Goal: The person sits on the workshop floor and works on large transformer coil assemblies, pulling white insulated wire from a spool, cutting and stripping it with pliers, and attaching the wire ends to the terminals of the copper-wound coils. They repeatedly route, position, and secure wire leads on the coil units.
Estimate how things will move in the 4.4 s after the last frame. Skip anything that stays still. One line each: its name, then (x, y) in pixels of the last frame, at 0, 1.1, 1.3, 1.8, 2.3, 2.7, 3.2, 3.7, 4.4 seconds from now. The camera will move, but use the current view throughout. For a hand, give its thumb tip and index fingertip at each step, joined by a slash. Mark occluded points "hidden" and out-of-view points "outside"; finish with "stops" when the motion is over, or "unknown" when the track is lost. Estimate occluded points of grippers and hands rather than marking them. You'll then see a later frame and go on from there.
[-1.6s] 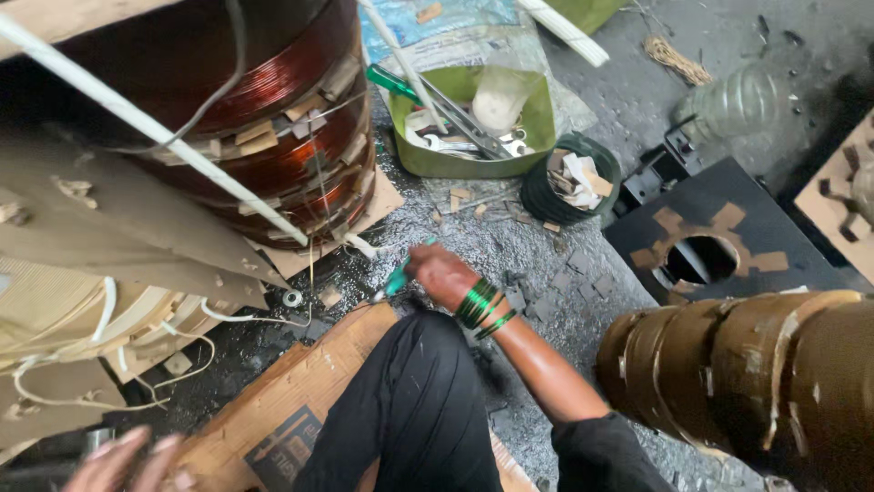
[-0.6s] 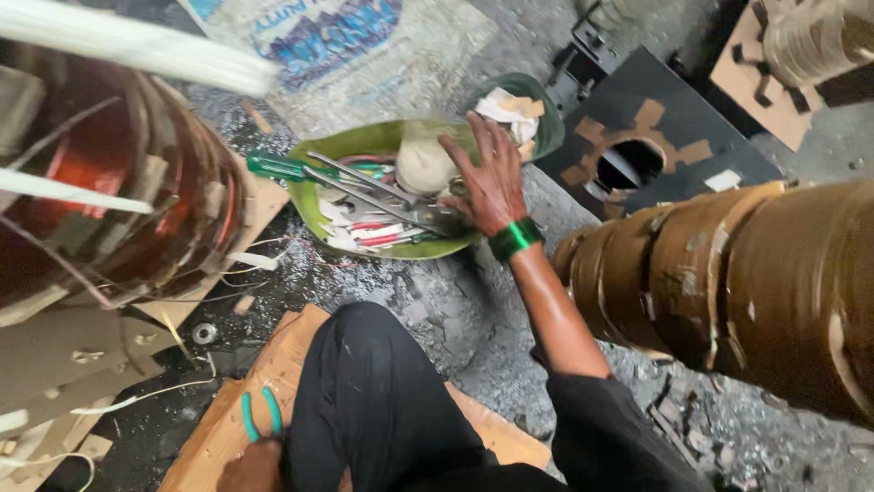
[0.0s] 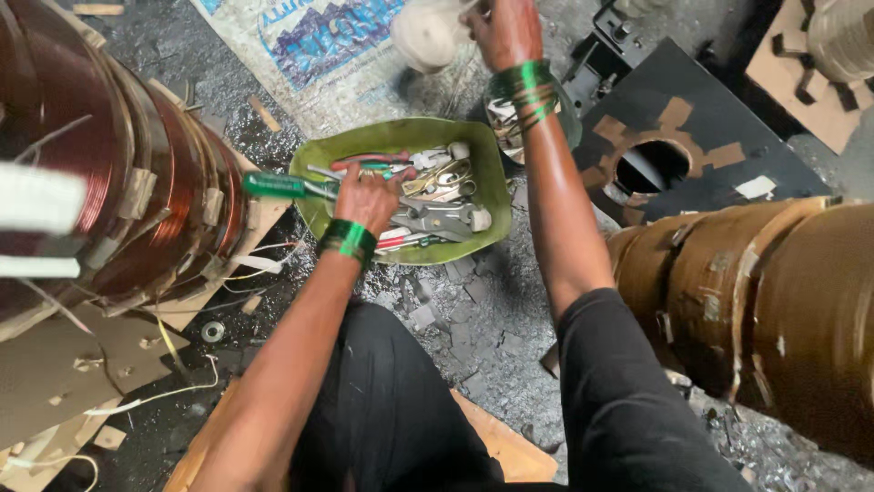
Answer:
red and black handled pliers: (371, 160) (456, 136) (560, 296) (333, 399) (225, 448) stops
teal-handled snips: (380, 171) (380, 171) hidden hidden hidden hidden (393, 459) (251, 462) hidden
crumpled white tape scraps: hidden (439, 164) (439, 164) (439, 164) (439, 164) (437, 163) (437, 153) (633, 26) hidden
left hand: (389, 192)/(394, 182) (406, 229)/(394, 202) (399, 148)/(386, 144) (398, 164)/(400, 160) (391, 177)/(388, 166) (398, 150)/(398, 132) (391, 453)/(397, 432) (251, 476)/(242, 454) (242, 489)/(241, 483)

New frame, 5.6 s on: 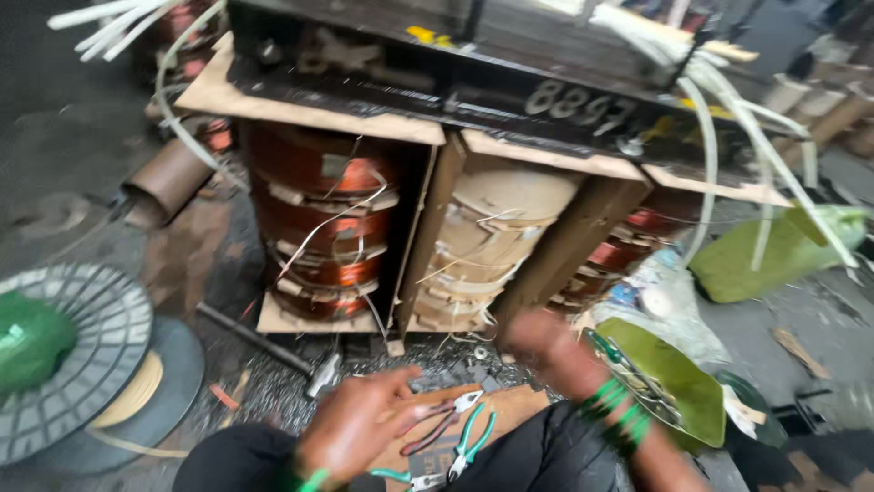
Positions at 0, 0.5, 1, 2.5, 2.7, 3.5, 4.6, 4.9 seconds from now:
teal-handled cutting pliers: (470, 441) (470, 441) (470, 441) (470, 441) (462, 456) (460, 431) (532, 352) (463, 408)
left hand: (423, 404)/(416, 365) (304, 378)/(307, 348) (277, 426)/(286, 405) unknown
right hand: (522, 357)/(512, 348) outside (644, 73)/(632, 38) (421, 480)/(405, 463) (466, 449)/(452, 435) (471, 444)/(462, 415) (510, 369)/(499, 359) (452, 425)/(439, 411)

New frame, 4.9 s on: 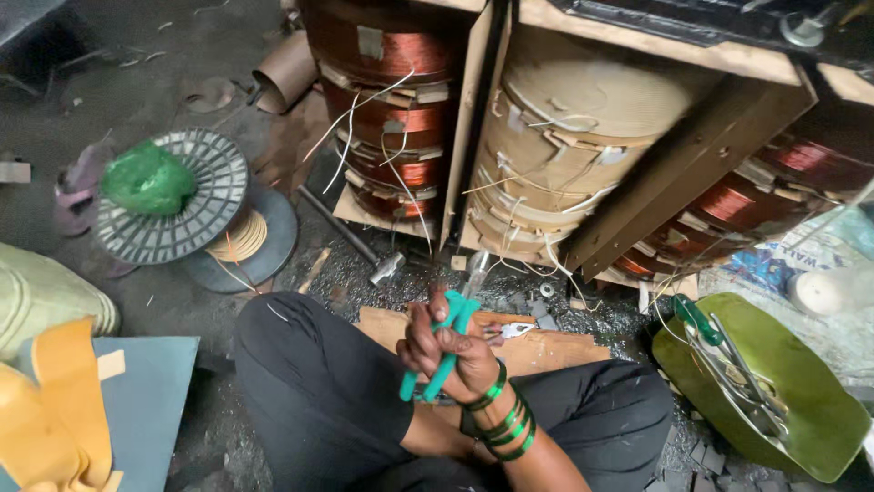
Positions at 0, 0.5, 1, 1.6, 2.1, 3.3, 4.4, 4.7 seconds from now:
teal-handled cutting pliers: (451, 325) (578, 374) (544, 414) (524, 402) (537, 407) (509, 409) (434, 360) (434, 360)
long white insulating sleeve: hidden (378, 478) (503, 367) (464, 410) (454, 435) (429, 406) (336, 464) hidden
short white sleeve piece: hidden hidden hidden hidden hidden hidden (385, 221) (361, 242)
short white sleeve piece: hidden hidden hidden hidden hidden (545, 300) (362, 181) (356, 183)
left hand: (338, 337)/(315, 316) outside (501, 361)/(506, 385) (516, 371)/(520, 344) (513, 387)/(538, 373) (517, 338)/(539, 317) (359, 153)/(380, 155) (378, 167)/(392, 169)
right hand: (445, 339)/(441, 323) (570, 368)/(568, 355) (532, 418)/(532, 394) (510, 410)/(508, 397) (518, 416)/(519, 386) (493, 418)/(501, 397) (394, 211)/(393, 197) (372, 234)/(366, 213)

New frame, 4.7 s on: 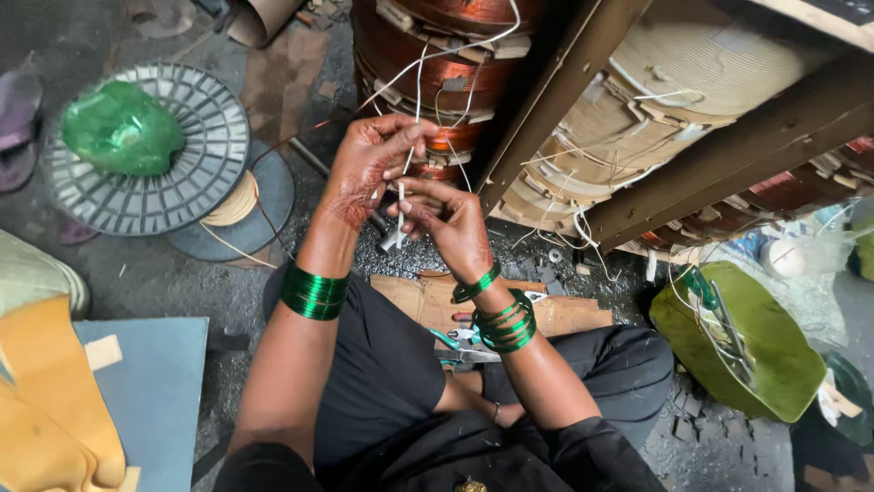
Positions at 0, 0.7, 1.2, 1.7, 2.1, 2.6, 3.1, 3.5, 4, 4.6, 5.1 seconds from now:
short white sleeve piece: (402, 213) (409, 160) (413, 86) (420, 66) stops
short white sleeve piece: (391, 145) (377, 151) (367, 155) (363, 150) (374, 118) (439, 182) (425, 208) (432, 206) (435, 197) (469, 140) (465, 124)
left hand: (418, 127)/(431, 130) (411, 120)/(427, 129) (410, 65)/(420, 81) (408, 56)/(415, 88) (375, 68)/(419, 98) (427, 110)/(435, 109) (453, 129)/(461, 127) (455, 138)/(460, 133) (457, 137)/(464, 132) (463, 78)/(476, 98) (459, 62)/(476, 82)
right hand: (407, 203)/(399, 179) (423, 146)/(418, 136) (404, 140)/(389, 139) (397, 140)/(383, 144) (410, 149)/(393, 145) (449, 171)/(442, 166) (441, 183)/(432, 182) (435, 193)/(433, 179) (449, 175)/(447, 162) (473, 150)/(460, 163) (476, 136)/(451, 145)

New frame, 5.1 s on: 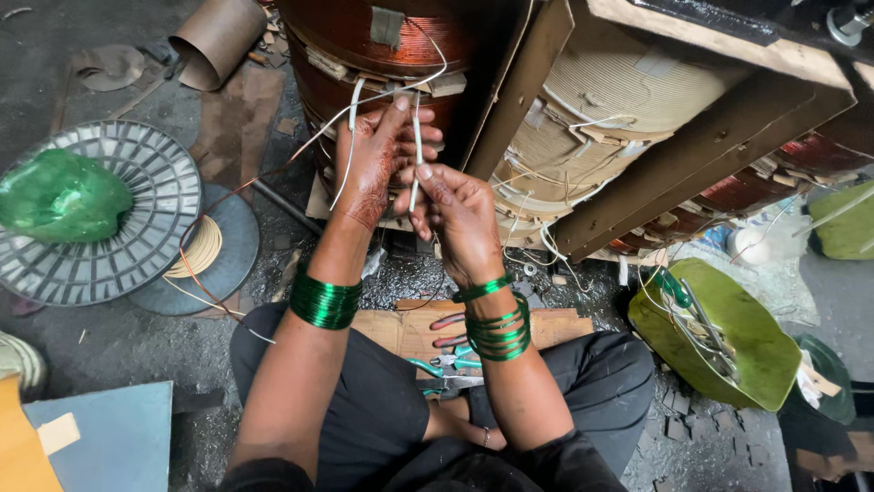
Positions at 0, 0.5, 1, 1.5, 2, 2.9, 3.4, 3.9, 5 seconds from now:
short white sleeve piece: (417, 157) (414, 130) (410, 117) (409, 114) (405, 110) (398, 103) (402, 106) (408, 106) (401, 112)
long flat copper lead wire: (296, 154) (296, 154) (296, 154) (293, 159) (402, 13) (170, 35) stops
left hand: (403, 97)/(425, 114) (405, 108)/(429, 125) (400, 109)/(423, 126) (295, 156)/(318, 144) outside (392, 107)/(379, 100) (326, 129)/(352, 124) (383, 126)/(381, 104) (380, 122)/(394, 104)
right hand: (427, 169)/(405, 180) (426, 146)/(406, 158) (418, 154)/(403, 172) (415, 143)/(397, 141) (408, 150)/(391, 139) (383, 148)/(375, 142) (392, 129)/(385, 120) (383, 142)/(379, 135) (393, 134)/(374, 129)

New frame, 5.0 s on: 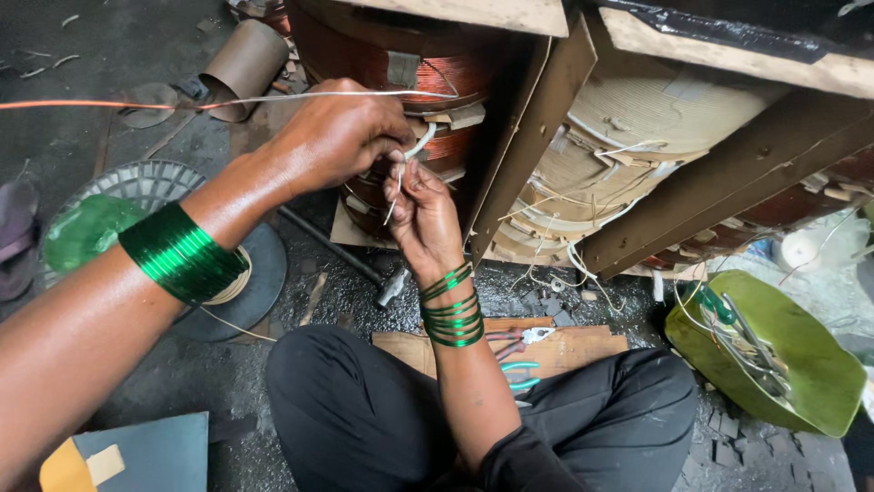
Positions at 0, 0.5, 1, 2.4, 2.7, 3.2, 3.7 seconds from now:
right hand: (413, 162)/(394, 158) (406, 162)/(416, 163) (427, 166)/(412, 174) (389, 166)/(403, 166) (413, 154)/(391, 154) (412, 159)/(417, 157) (413, 176)/(437, 172)

